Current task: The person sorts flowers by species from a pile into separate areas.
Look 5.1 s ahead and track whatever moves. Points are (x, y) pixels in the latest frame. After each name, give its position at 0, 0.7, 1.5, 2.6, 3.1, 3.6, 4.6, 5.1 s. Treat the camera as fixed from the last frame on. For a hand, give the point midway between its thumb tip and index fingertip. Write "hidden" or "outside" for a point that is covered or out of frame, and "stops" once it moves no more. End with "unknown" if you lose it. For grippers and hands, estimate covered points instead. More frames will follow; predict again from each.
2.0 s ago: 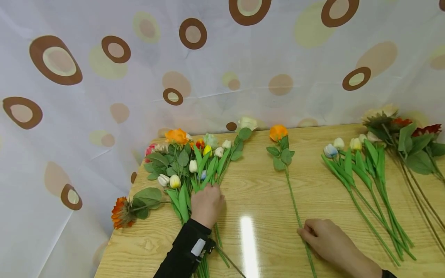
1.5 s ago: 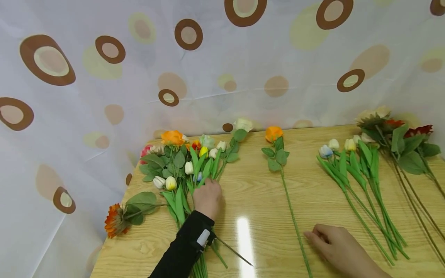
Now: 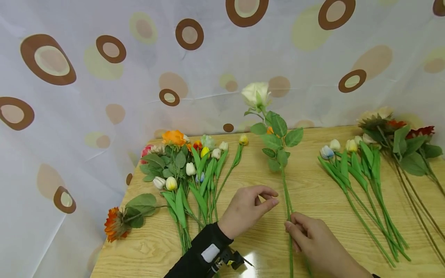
cream white rose: (282, 166) (287, 178) (278, 179) stops
pale yellow tulip: (228, 175) (229, 176) (227, 166) (331, 158) (366, 185) stops
pale pink tulip: (211, 187) (211, 187) (211, 187) (211, 187) (211, 187) (220, 180) (276, 197) (371, 183)
left hand: (280, 196) (230, 195) (232, 175) (257, 185) (224, 197) (222, 191) (285, 206) (227, 191)
right hand: (290, 228) (301, 234) (300, 234) (329, 218) (385, 233) (380, 230) (297, 242) (372, 220)

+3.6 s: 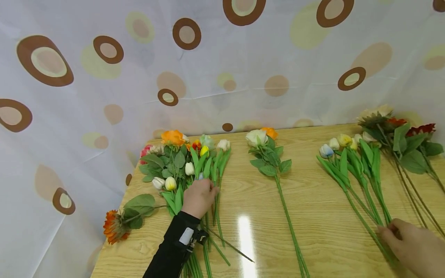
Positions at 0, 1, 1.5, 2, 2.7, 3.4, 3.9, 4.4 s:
pale pink tulip: (217, 181) (274, 198) (370, 182) (373, 187) (377, 192) stops
white tulip: (220, 181) (220, 181) (219, 180) (221, 180) (250, 165) (341, 166) (350, 187) (347, 185)
bright yellow tulip: (199, 168) (199, 168) (199, 168) (199, 168) (199, 168) (199, 168) (198, 180) (226, 175)
left hand: (221, 190) (284, 206) (227, 191) (222, 195) (259, 191) (245, 187) (216, 201) (233, 189)
right hand: (381, 229) (296, 242) (372, 219) unknown

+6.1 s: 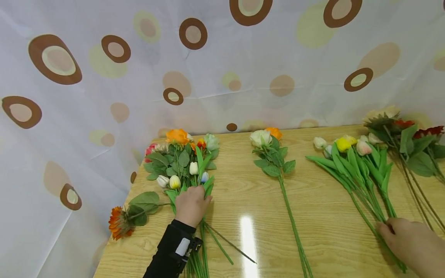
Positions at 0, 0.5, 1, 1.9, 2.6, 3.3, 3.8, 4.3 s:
red and yellow tulip: (200, 174) (200, 179) (205, 169) (262, 178) (350, 178) (367, 189) (377, 197) (377, 197)
blue and white tulip: (205, 193) (205, 193) (205, 193) (205, 193) (205, 193) (224, 215) (222, 201) (239, 192)
left hand: (214, 197) (206, 194) (212, 177) (272, 196) (258, 196) (230, 215) (228, 199) (247, 192)

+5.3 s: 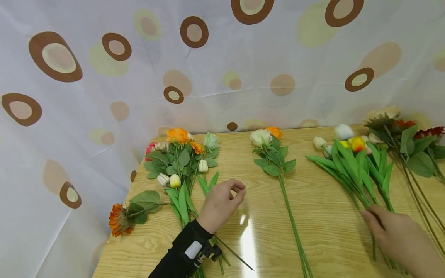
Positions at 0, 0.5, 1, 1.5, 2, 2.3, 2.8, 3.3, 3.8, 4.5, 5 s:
blue and white tulip: (363, 189) (375, 193) (386, 197) stops
white tulip: (208, 193) (208, 193) (209, 200) (240, 190) (287, 199) (287, 200) (388, 193) stops
pale green rose: (196, 173) (196, 173) (196, 173) (196, 173) (196, 173) (196, 173) (196, 173) (197, 172) (206, 168) (220, 151) (275, 174)
left hand: (249, 189) (217, 203) (213, 200) (245, 188) (288, 199) (286, 199) (213, 179) (201, 186) (213, 171) (228, 154) (275, 174)

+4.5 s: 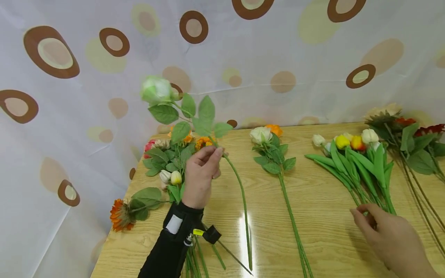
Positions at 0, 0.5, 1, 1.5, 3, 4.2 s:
pale green rose: (220, 150) (275, 173) (295, 172) (292, 177) stops
thin-stemmed orange daisy: (204, 146) (204, 146) (204, 146) (205, 178) (288, 189) (304, 196)
left hand: (228, 152) (276, 173) (258, 180) (217, 190) (293, 209) (202, 189)
right hand: (351, 209) (294, 237) (306, 229) (303, 229) (295, 237) (316, 233)

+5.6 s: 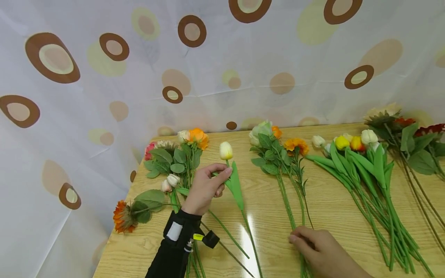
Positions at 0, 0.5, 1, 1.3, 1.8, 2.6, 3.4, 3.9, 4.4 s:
cream and yellow tulip: (241, 205) (275, 213) (367, 187) (371, 194) (363, 197) (347, 202) stops
large orange rose: (193, 171) (193, 171) (193, 171) (193, 171) (195, 182) (191, 175) (206, 176) (208, 180) (210, 169)
striped white tulip: (188, 195) (188, 195) (188, 195) (188, 195) (205, 209) (206, 204) (210, 205) (204, 209) (204, 211)
left hand: (236, 171) (258, 174) (222, 184) (202, 191) (204, 193) (201, 180) (211, 178) (215, 177) (216, 170)
right hand: (292, 235) (290, 245) (374, 214) (381, 223) (375, 225) (366, 231) stops

